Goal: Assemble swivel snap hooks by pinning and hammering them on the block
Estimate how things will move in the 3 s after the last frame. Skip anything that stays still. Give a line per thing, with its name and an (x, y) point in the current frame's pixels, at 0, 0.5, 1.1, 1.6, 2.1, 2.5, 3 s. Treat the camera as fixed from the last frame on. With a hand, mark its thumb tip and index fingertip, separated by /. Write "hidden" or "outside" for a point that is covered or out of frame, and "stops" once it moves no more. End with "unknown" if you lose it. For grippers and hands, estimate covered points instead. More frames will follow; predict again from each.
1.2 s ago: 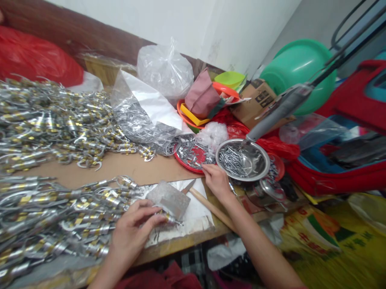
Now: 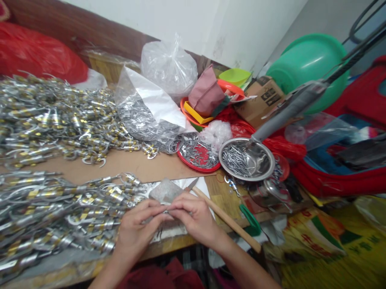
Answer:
silver and brass swivel snap hook: (166, 211) (171, 213) (169, 222) (171, 218) (169, 213) (168, 212) (165, 211)
left hand: (166, 214)/(171, 211) (168, 216)/(169, 218) (167, 218)/(168, 219) (172, 219)/(161, 194) (170, 216)/(154, 188) stops
right hand: (173, 209)/(165, 213) (184, 228)/(173, 226) (176, 227)/(169, 225) (202, 158)/(199, 151) (196, 160)/(193, 158) (180, 204)/(171, 207) (177, 214)/(163, 211)

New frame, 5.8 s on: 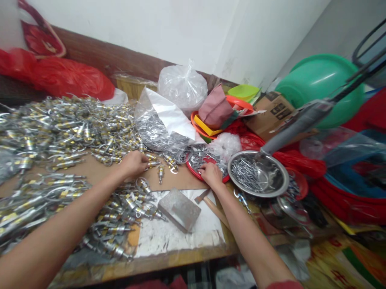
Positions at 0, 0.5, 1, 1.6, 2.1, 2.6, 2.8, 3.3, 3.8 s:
silver and brass swivel snap hook: (148, 165) (157, 184) (178, 219) (173, 219) (177, 222) (177, 227) (178, 226) stops
left hand: (150, 157)/(150, 153) (153, 178)/(153, 172) (168, 222)/(170, 222) (167, 222)/(166, 200) (171, 225)/(179, 218) (167, 225)/(170, 224) (171, 227)/(172, 226) (172, 225)/(172, 216) (177, 223)/(168, 201)
right hand: (199, 169)/(200, 168) (201, 166)/(203, 164) (184, 204)/(178, 201) (179, 218)/(172, 214) (182, 224)/(181, 210) (183, 244)/(180, 230) (192, 244)/(177, 237) (187, 236)/(177, 229) (217, 173)/(211, 163)

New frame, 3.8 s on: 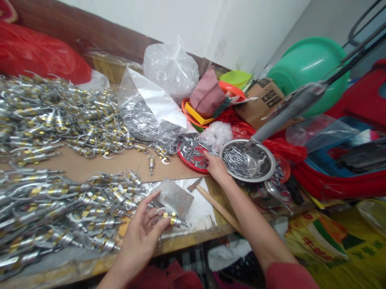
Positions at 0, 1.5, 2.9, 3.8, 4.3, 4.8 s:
wooden-handled hammer: (223, 211) (223, 211) (209, 199) (202, 208) (221, 213) (221, 213)
silver and brass swivel snap hook: (172, 218) (168, 212) (169, 213) (169, 214) (169, 212) (170, 211)
left hand: (169, 213)/(159, 192) (167, 212)/(153, 187) (167, 212)/(154, 188) (168, 212)/(155, 189) (164, 213)/(166, 211) (162, 211)/(165, 210)
right hand: (209, 162)/(203, 153) (178, 214)/(169, 212) (210, 201)/(209, 188) (210, 217)/(200, 200) (209, 161)/(202, 155) (202, 158)/(199, 154)

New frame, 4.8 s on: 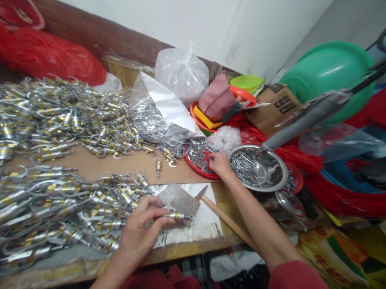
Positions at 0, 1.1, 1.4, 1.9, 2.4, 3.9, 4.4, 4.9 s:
wooden-handled hammer: (227, 220) (227, 220) (227, 220) (227, 220) (227, 220) (216, 211) (211, 210) (208, 217)
left hand: (168, 216)/(171, 214) (168, 215)/(170, 220) (171, 216)/(172, 217) (174, 217)/(163, 192) (172, 217)/(159, 190) (172, 218)/(157, 188) (173, 217)/(156, 187) (173, 217)/(158, 190)
right hand: (209, 162)/(206, 158) (186, 230)/(173, 226) (185, 225)/(174, 223) (215, 171)/(208, 161) (205, 169)/(202, 169) (210, 214)/(203, 201) (219, 222)/(211, 205) (214, 224)/(206, 207)

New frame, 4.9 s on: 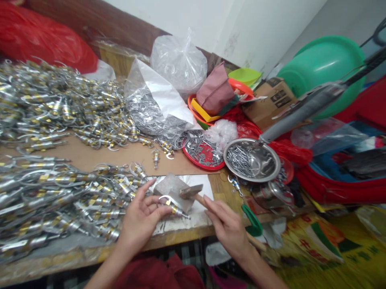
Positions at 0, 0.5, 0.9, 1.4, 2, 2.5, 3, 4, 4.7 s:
wooden-handled hammer: (206, 204) (224, 203) (224, 203) (224, 203) (224, 203) (224, 203) (224, 203) hidden (211, 192)
silver and brass swivel snap hook: (174, 207) (176, 204) (178, 201) (172, 198) (174, 202) (175, 206) (175, 208) (173, 205) (171, 204)
left hand: (172, 205)/(156, 180) (170, 201)/(171, 202) (172, 203)/(175, 200) (174, 202)/(175, 191) (172, 203)/(172, 209) (174, 210)/(174, 200) (176, 209)/(165, 185) (175, 206)/(158, 179) (175, 206)/(158, 181)
right hand: (211, 211)/(203, 196) (211, 159)/(206, 155) (201, 152)/(200, 150) (177, 201)/(171, 200) (189, 217)/(177, 212) (182, 206)/(177, 203) (207, 159)/(199, 158) (173, 199)/(168, 199) (212, 197)/(210, 191)

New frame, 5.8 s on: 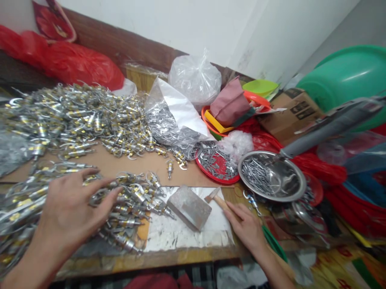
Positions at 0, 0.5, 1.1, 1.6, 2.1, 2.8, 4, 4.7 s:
wooden-handled hammer: (226, 208) (248, 230) stops
silver and brass swivel snap hook: hidden (118, 151) (176, 178) (182, 209) (185, 214) (188, 222) stops
left hand: (114, 187)/(108, 182) (116, 144)/(121, 151) (175, 176)/(172, 173) (183, 212)/(185, 200) (184, 216)/(186, 209) (186, 218)/(189, 223) (188, 220)/(173, 195) (187, 223)/(173, 194)
right hand: (227, 211)/(224, 202) (220, 176)/(216, 171) (216, 164)/(214, 162) (187, 207)/(193, 194) (190, 217)/(197, 202) (201, 231)/(185, 225) (208, 191)/(202, 190) (192, 211)/(185, 208)

